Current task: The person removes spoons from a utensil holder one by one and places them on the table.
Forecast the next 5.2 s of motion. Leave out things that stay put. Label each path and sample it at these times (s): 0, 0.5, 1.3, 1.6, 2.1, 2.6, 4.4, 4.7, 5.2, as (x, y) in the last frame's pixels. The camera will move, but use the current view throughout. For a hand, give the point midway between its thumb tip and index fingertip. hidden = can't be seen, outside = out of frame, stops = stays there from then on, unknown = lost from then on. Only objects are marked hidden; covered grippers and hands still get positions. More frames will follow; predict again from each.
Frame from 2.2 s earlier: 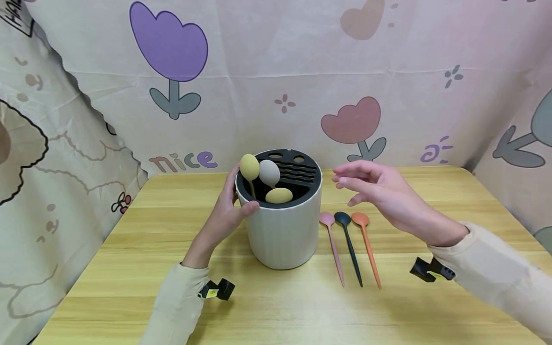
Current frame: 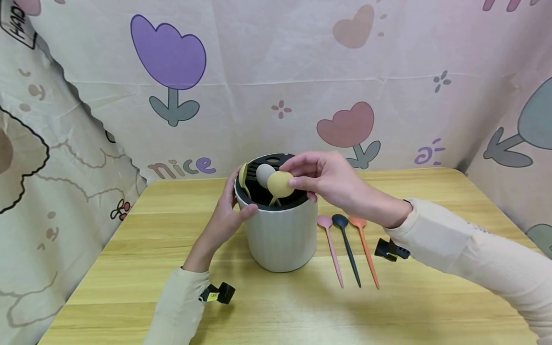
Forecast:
yellow plastic spoon: (279, 188) (288, 160) (340, 115) (352, 123) (384, 138) (382, 175) (388, 237) (386, 240) (381, 240)
right hand: (280, 178) (296, 133) (363, 67) (372, 77) (389, 97) (374, 141) (379, 215) (373, 218) (372, 219)

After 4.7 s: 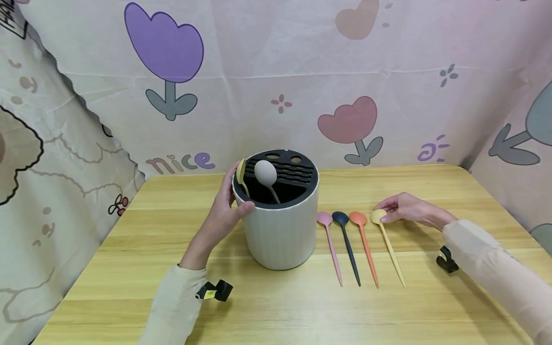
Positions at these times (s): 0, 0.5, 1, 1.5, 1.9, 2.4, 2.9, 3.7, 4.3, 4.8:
white plastic spoon: (267, 178) (267, 178) (267, 178) (267, 178) (267, 178) (267, 178) (267, 178) (266, 178) (271, 172) (292, 140)
right hand: (375, 216) (374, 217) (374, 216) (378, 184) (352, 178) (315, 155) (277, 155) (262, 170) (267, 161) (290, 112)

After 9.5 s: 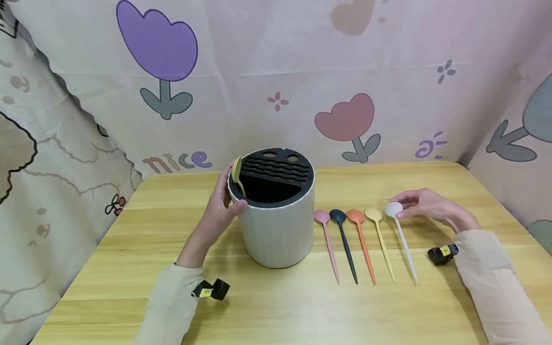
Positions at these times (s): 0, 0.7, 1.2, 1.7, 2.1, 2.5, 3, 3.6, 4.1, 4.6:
yellow plastic spoon: (235, 173) (235, 173) (235, 173) (235, 173) (235, 173) (235, 173) (235, 173) (240, 176) (247, 174) (247, 163)
right hand: (393, 209) (390, 215) (390, 215) (387, 191) (358, 172) (307, 154) (246, 158) (228, 168) (241, 170) (244, 154)

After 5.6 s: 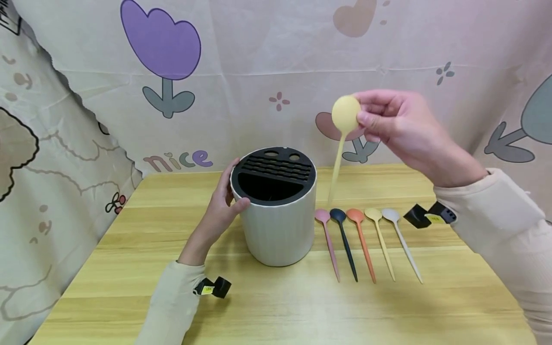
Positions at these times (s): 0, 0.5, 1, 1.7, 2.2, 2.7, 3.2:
yellow plastic spoon: (342, 140) (352, 176) (376, 208) (412, 240) (422, 242) (421, 240) (419, 239)
right hand: (346, 108) (351, 143) (368, 176) (398, 213) (411, 218) stops

